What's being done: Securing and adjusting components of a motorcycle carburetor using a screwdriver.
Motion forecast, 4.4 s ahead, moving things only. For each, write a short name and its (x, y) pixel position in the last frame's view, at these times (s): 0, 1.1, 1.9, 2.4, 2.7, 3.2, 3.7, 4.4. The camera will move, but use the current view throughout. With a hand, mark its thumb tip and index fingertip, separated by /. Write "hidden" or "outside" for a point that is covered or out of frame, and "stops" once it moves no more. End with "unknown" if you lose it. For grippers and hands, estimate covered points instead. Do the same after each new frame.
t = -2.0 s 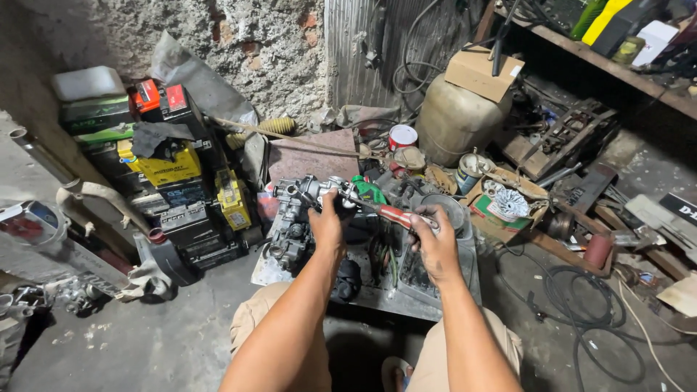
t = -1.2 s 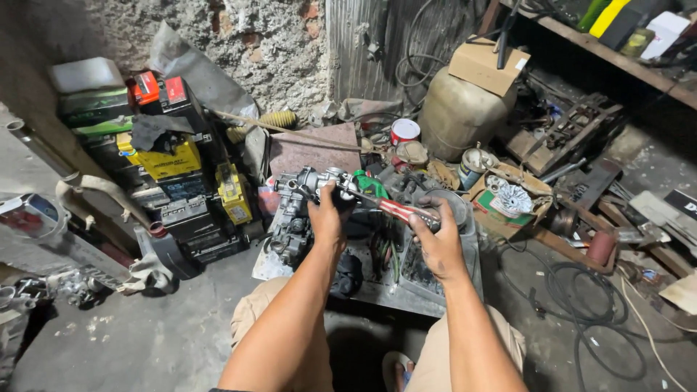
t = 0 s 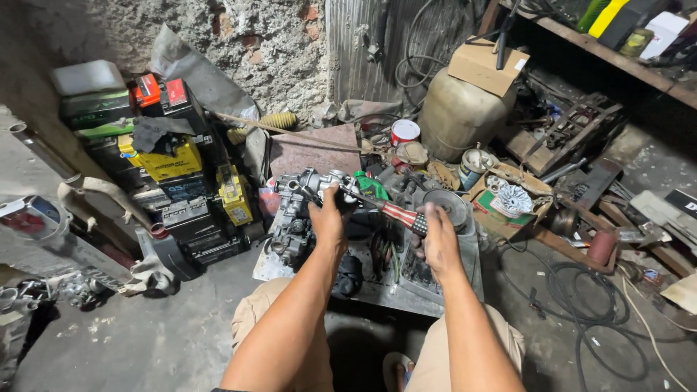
right hand: (429, 206)/(416, 213) (414, 212)/(414, 205) (407, 214)/(401, 223) (421, 206)/(410, 225) (418, 208)/(412, 217) (426, 210)/(417, 227) stops

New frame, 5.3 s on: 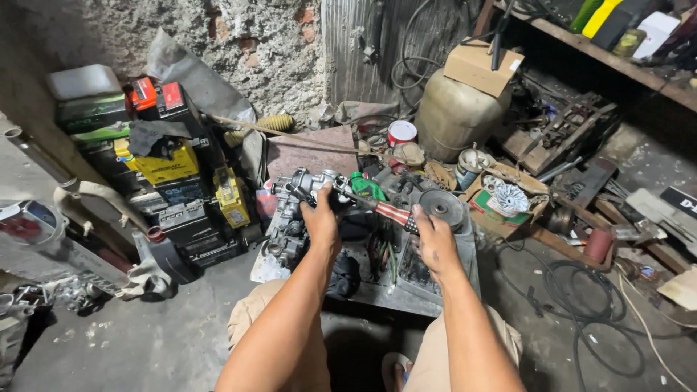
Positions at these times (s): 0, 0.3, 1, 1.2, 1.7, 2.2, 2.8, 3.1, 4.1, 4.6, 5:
right hand: (414, 207)/(410, 227) (404, 215)/(405, 214) (411, 212)/(406, 229) (410, 211)/(405, 220) (413, 211)/(405, 223) (411, 212)/(407, 217) stops

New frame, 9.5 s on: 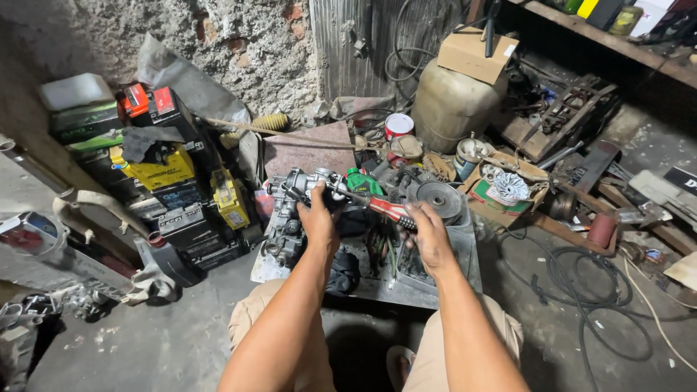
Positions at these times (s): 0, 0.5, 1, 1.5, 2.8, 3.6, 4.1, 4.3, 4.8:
metal carburetor: (315, 187) (314, 187) (312, 188) (315, 187) (315, 184) (313, 169) (301, 172) stops
left hand: (324, 177)/(304, 198) (323, 175)/(303, 199) (320, 178)/(303, 198) (325, 176)/(304, 199) (311, 176)/(311, 187) (319, 173)/(294, 178) (331, 178)/(278, 173) (336, 178)/(280, 171) (320, 180)/(286, 182)
right hand: (408, 203)/(403, 213) (395, 213)/(400, 213) (394, 215)/(398, 217) (395, 215)/(402, 213) (405, 210)/(404, 211) (409, 206)/(406, 211) (384, 226)/(381, 223) (386, 224)/(384, 220) (383, 231)/(382, 221)

